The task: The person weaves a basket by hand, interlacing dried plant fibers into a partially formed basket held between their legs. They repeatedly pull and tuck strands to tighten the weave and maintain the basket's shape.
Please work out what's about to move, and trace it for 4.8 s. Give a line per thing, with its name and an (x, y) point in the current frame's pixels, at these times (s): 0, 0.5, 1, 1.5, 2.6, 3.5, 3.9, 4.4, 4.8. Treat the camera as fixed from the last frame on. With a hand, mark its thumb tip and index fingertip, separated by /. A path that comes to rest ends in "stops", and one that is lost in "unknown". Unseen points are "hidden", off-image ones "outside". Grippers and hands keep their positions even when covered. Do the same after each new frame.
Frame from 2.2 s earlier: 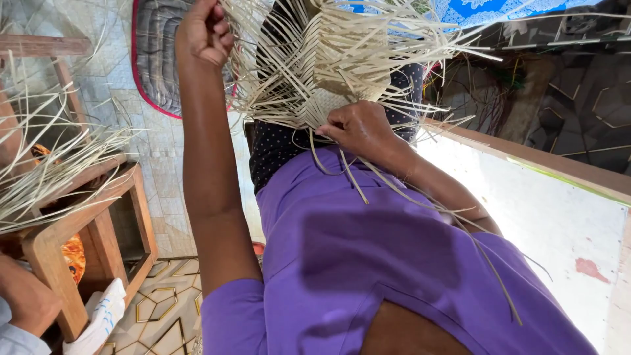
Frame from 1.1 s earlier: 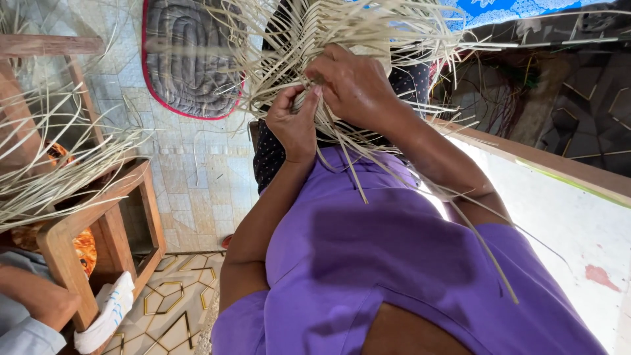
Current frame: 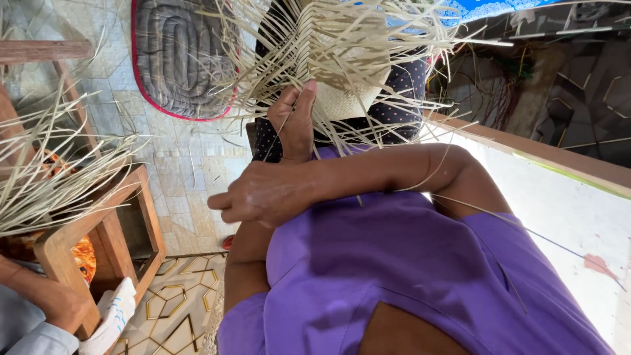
partially woven straw basket: (330, 61) (321, 45) (330, 44) (325, 46) (323, 43) (321, 47) (324, 43) (331, 46) (325, 36)
left hand: (306, 85)/(310, 99) (256, 102)/(265, 112) (305, 78)/(305, 74) (302, 87)/(300, 78) (301, 92)/(303, 91) (304, 98)/(308, 98) (301, 89)/(308, 92) (313, 96)/(317, 96) (310, 93)/(311, 91)
right hand: (242, 208)/(246, 216) (314, 111)/(337, 112) (319, 110)/(334, 116) (316, 93)/(312, 105) (293, 80)/(288, 79) (306, 116)/(325, 128) (331, 108)/(322, 105) (314, 98)/(324, 105) (281, 82)/(284, 91)

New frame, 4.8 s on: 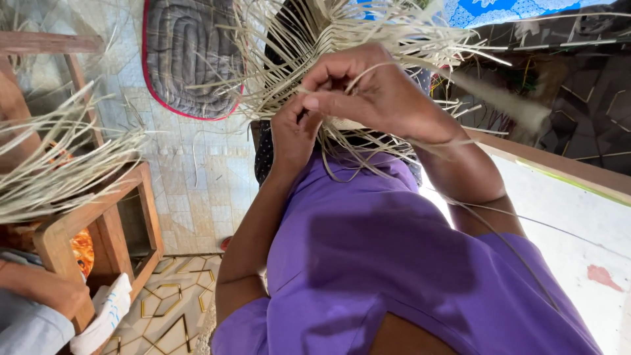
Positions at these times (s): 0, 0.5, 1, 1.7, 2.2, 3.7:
partially woven straw basket: (343, 54) (349, 49) (334, 68) (347, 71) (346, 67) (347, 73)
left hand: (324, 107)/(325, 105) (320, 112)/(319, 124) (317, 104)/(317, 119) (325, 105)/(322, 114) (323, 101)/(322, 111) (321, 91)/(323, 111)
right hand: (301, 99)/(303, 107) (314, 84)/(316, 88) (324, 164)/(339, 156) (335, 119)/(347, 123) (341, 123)/(331, 109) (357, 128)/(370, 129)

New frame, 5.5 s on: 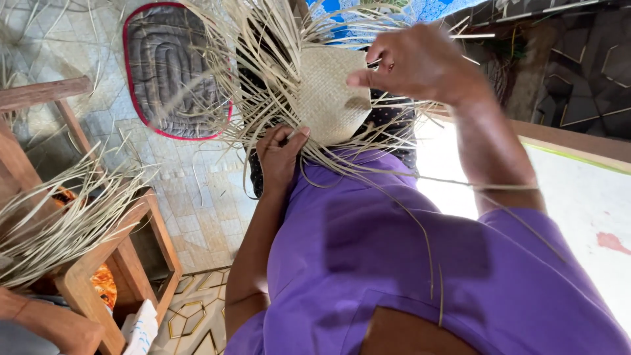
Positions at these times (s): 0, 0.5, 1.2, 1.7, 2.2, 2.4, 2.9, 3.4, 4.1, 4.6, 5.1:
partially woven straw basket: (323, 87) (330, 72) (314, 75) (311, 70) (320, 41) (324, 47) (337, 75) (335, 67) (330, 63) (347, 60) (348, 55)
left hand: (307, 129)/(301, 140) (310, 120)/(305, 116) (293, 98)/(289, 108) (291, 93)/(287, 91) (297, 89)/(285, 84) (303, 95)/(294, 92) (312, 97)/(314, 99) (295, 108)/(300, 94) (289, 81)/(289, 81) (311, 89)/(311, 90) (305, 93)/(309, 95)
right hand: (348, 82)/(372, 66) (374, 75)/(357, 43) (263, 44)/(252, 46) unknown

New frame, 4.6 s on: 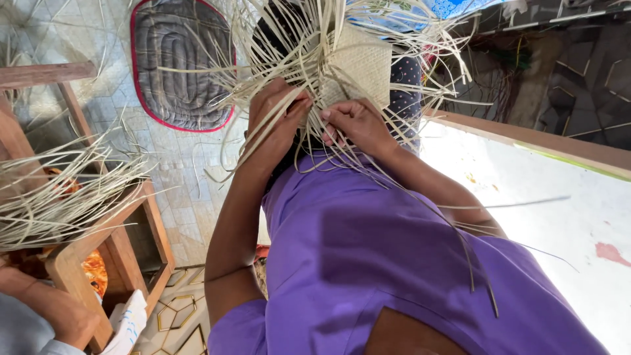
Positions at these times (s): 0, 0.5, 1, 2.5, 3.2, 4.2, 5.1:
partially woven straw basket: (345, 71) (347, 67) (348, 60) (348, 68) (344, 56) (339, 54) (345, 64)
left hand: (309, 98)/(309, 98) (303, 101)/(307, 102) (306, 108)/(304, 113) (315, 110)/(318, 114) (313, 104)/(316, 106) (307, 105)/(305, 114) (320, 103)/(316, 115)
right hand: (324, 114)/(322, 123) (323, 107)/(325, 112) (300, 94)/(305, 94) (318, 124)/(329, 129) (317, 98)/(324, 105) (296, 84)/(301, 88) (328, 107)/(338, 121)

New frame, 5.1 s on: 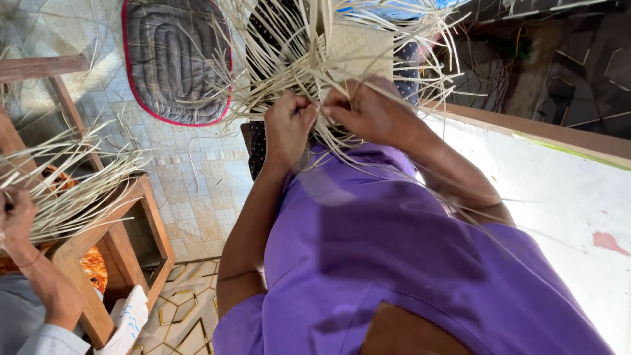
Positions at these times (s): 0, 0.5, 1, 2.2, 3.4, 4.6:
partially woven straw basket: (343, 63) (335, 58) (336, 60) (330, 65) (333, 63) (335, 67)
left hand: (317, 103)/(313, 116) (309, 97)/(309, 105) (309, 101)/(309, 107) (302, 95)/(303, 102) (302, 92)/(306, 96) (309, 99)/(308, 112)
right hand: (326, 107)/(336, 122) (316, 92)/(319, 88) (317, 94)/(313, 91) (327, 74)/(382, 12) (324, 104)/(335, 101) (325, 138)/(344, 129)

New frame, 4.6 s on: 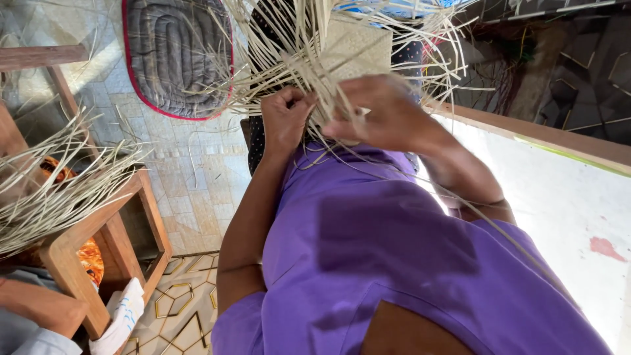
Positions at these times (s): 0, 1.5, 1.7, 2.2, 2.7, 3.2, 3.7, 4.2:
partially woven straw basket: (341, 61) (342, 57) (342, 57) (344, 57) (353, 71) (356, 72) (340, 68) (353, 63)
left hand: (313, 94)/(312, 107) (318, 84)/(307, 80) (321, 85)/(308, 86) (320, 87)/(308, 95) (326, 89)/(329, 99) (310, 102)/(316, 103) (266, 106)/(281, 104) (310, 81)/(313, 81)
right hand: (330, 134)/(350, 126) (317, 86)/(311, 75) (318, 93)/(318, 84) (323, 92)/(316, 89) (224, 170)/(227, 167) (248, 225)/(246, 232) (357, 74)/(388, 35) (380, 90)/(405, 22)

